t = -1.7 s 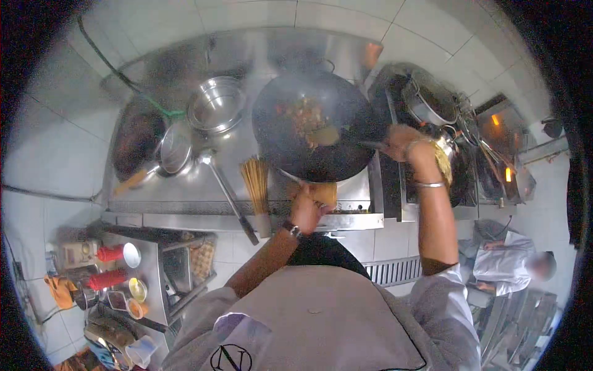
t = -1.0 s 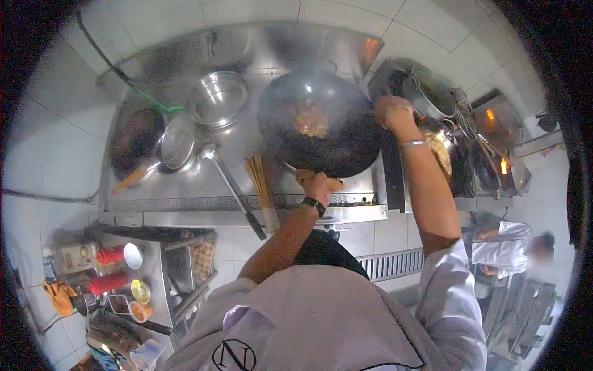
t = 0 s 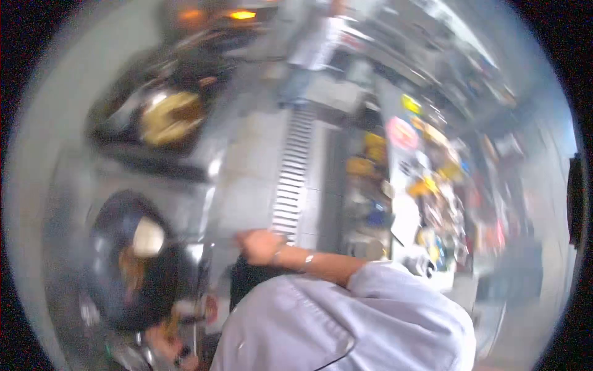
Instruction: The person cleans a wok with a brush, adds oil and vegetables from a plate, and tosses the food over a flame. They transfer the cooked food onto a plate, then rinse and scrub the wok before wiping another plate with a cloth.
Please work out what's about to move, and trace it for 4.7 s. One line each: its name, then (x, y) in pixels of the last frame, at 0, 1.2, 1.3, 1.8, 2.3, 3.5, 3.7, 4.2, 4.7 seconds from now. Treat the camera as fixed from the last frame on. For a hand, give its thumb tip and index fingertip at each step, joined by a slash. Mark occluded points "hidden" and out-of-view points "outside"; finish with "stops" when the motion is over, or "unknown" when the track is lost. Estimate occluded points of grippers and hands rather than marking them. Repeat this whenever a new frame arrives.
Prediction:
large black wok: (134, 260) (348, 238) (361, 235) (382, 241) (385, 248) (279, 241) (303, 233) (363, 215) (389, 230)
long metal spatula with wooden handle: (199, 241) (427, 261) (421, 251) (404, 250) (416, 284) (458, 240) (468, 238) (424, 242) (449, 237)
folded yellow-brown cloth: (169, 329) (296, 298) (303, 292) (318, 272) (331, 280) (246, 303) (266, 289) (301, 262) (323, 279)
left hand: (153, 322)/(160, 321) (295, 289)/(293, 284) (302, 283)/(300, 276) (321, 263)/(323, 266) (334, 268)/(335, 267) (239, 290)/(249, 291) (261, 279)/(264, 279) (304, 251)/(303, 246) (323, 272)/(323, 261)
right hand: (248, 250)/(240, 237) (436, 264)/(442, 260) (432, 255)/(438, 250) (414, 263)/(415, 258) (424, 300)/(426, 296) (468, 233)/(468, 233) (476, 237)/(476, 239) (437, 248)/(442, 245) (458, 240)/(463, 238)

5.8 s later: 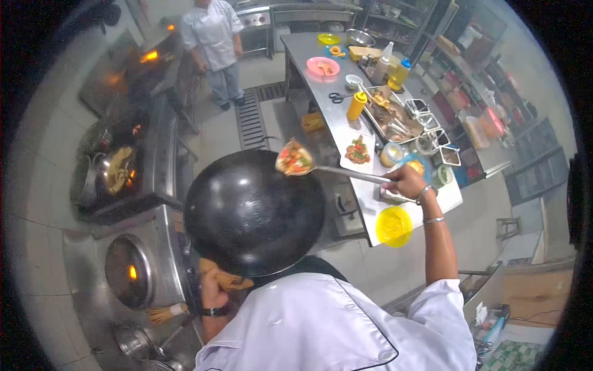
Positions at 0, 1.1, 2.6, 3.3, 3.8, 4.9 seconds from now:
large black wok: (255, 212) (128, 283) (115, 276) stops
long metal spatula with wooden handle: (352, 173) hidden (125, 267) stops
folded yellow-brown cloth: (227, 277) (146, 310) (277, 342) (301, 333) (319, 324) (128, 253)
long steel ladle: hidden hidden (157, 344) (130, 346) (130, 349) (87, 241)
left hand: (218, 266)/(220, 267) (137, 311)/(138, 308) (275, 351)/(275, 348) (303, 343)/(311, 337) (307, 332)/(312, 326) (120, 265)/(118, 255)
right hand: (385, 185)/(387, 176) (402, 162)/(412, 166) (183, 336)/(166, 339) (141, 344)/(145, 342) (130, 350)/(131, 349) (88, 232)/(89, 232)

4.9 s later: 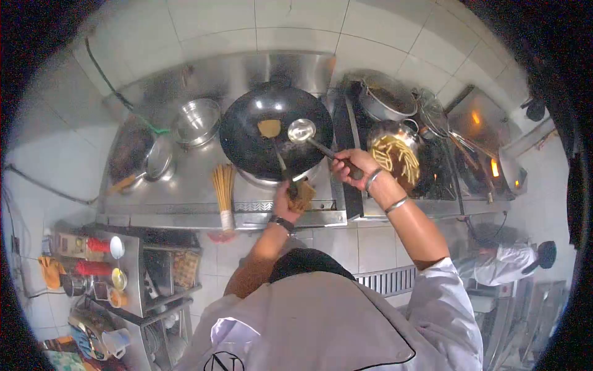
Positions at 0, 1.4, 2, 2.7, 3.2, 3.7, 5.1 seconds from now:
long metal spatula with wooden handle: (281, 161) (249, 159) (249, 159) (249, 159) (249, 159) (249, 159) (228, 160)
folded yellow-brown cloth: (300, 196) (221, 238) (198, 327) (187, 284) (175, 253) (173, 273) (207, 177)
long steel ladle: (324, 148) (249, 104) (170, 136) (167, 126) (186, 146) (176, 169) (197, 157)
bamboo wok brush: (223, 195) (223, 195) (223, 195) (223, 195) (223, 195) (223, 195) (283, 151)
left hand: (286, 178)/(299, 177) (200, 224)/(212, 222) (196, 322)/(202, 323) (190, 281)/(189, 278) (168, 245)/(176, 247) (163, 264)/(170, 264) (202, 172)/(214, 172)
right hand: (336, 153)/(337, 155) (276, 164)/(278, 157) (188, 141)/(189, 145) (193, 125)/(183, 131) (211, 192)/(215, 168) (184, 211)/(194, 193) (289, 151)/(299, 152)

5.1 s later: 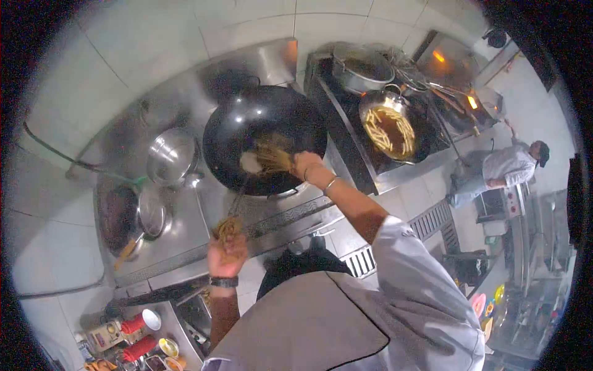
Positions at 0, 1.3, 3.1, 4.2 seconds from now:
large black wok: (265, 140) (265, 140) (263, 151) (265, 186)
long metal spatula with wooden handle: (238, 198) (242, 246) (223, 226) hidden
folded yellow-brown cloth: (227, 229) (258, 295) (261, 208) (258, 252)
bamboo wok brush: (281, 160) (282, 132) (284, 158) (300, 153)
left hand: (219, 226)/(233, 221) (266, 293)/(255, 293) (262, 201)/(259, 196) (255, 243)/(253, 241)
right hand: (293, 161)/(301, 157) (287, 138)/(285, 137) (292, 150)/(278, 146) (300, 158)/(298, 153)

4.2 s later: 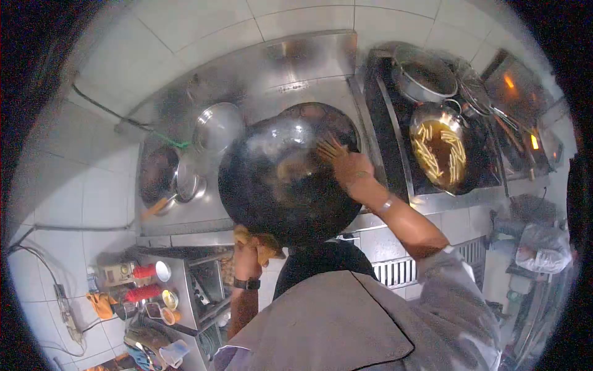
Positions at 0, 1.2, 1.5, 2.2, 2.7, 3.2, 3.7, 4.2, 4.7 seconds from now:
large black wok: (291, 181) (288, 192) (288, 188) (290, 179) (295, 173) (301, 163) (307, 156) (283, 175) (301, 158)
folded yellow-brown cloth: (261, 245) (244, 258) (237, 244) (240, 227) (247, 213) (263, 194) (274, 174) (215, 205) (275, 215)
bamboo wok brush: (335, 155) (304, 229) (300, 228) (297, 225) (298, 221) (296, 211) (296, 207) (314, 205) (338, 105)
left hand: (259, 236)/(260, 233) (244, 247)/(245, 246) (240, 238)/(236, 236) (251, 221)/(242, 218) (265, 212)/(254, 206) (280, 195)/(264, 187) (294, 180)/(270, 170) (219, 195)/(216, 193) (271, 206)/(269, 204)
right hand: (328, 163)/(329, 156) (329, 255)/(330, 246) (325, 257)/(328, 246) (320, 255)/(328, 251) (326, 251)/(330, 233) (330, 239)/(334, 233) (333, 237)/(335, 228) (355, 209)/(356, 198) (337, 105)/(338, 91)

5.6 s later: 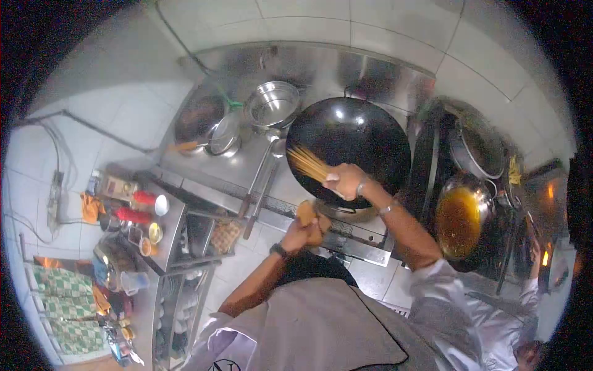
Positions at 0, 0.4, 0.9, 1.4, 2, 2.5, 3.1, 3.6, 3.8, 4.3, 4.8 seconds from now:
folded yellow-brown cloth: (312, 222) (225, 245) (203, 207) (252, 266) (237, 361) outside outside hidden hidden hidden hidden
bamboo wok brush: (313, 166) (282, 196) (279, 185) (281, 190) (281, 190) (281, 190) (281, 190) (281, 190) (281, 190) (281, 190) hidden
left hand: (315, 220)/(313, 220) (214, 240)/(218, 231) (200, 224)/(207, 202) (246, 260)/(263, 248) (230, 350)/(256, 354) outside outside (252, 298)/(249, 287) (244, 287)/(241, 276) (253, 297)/(251, 286) (301, 326)/(300, 315)
right hand: (330, 183)/(332, 173) (274, 218)/(284, 203) (251, 211)/(255, 193) (253, 269)/(262, 265) (260, 370)/(264, 369) outside outside outside outside outside outside

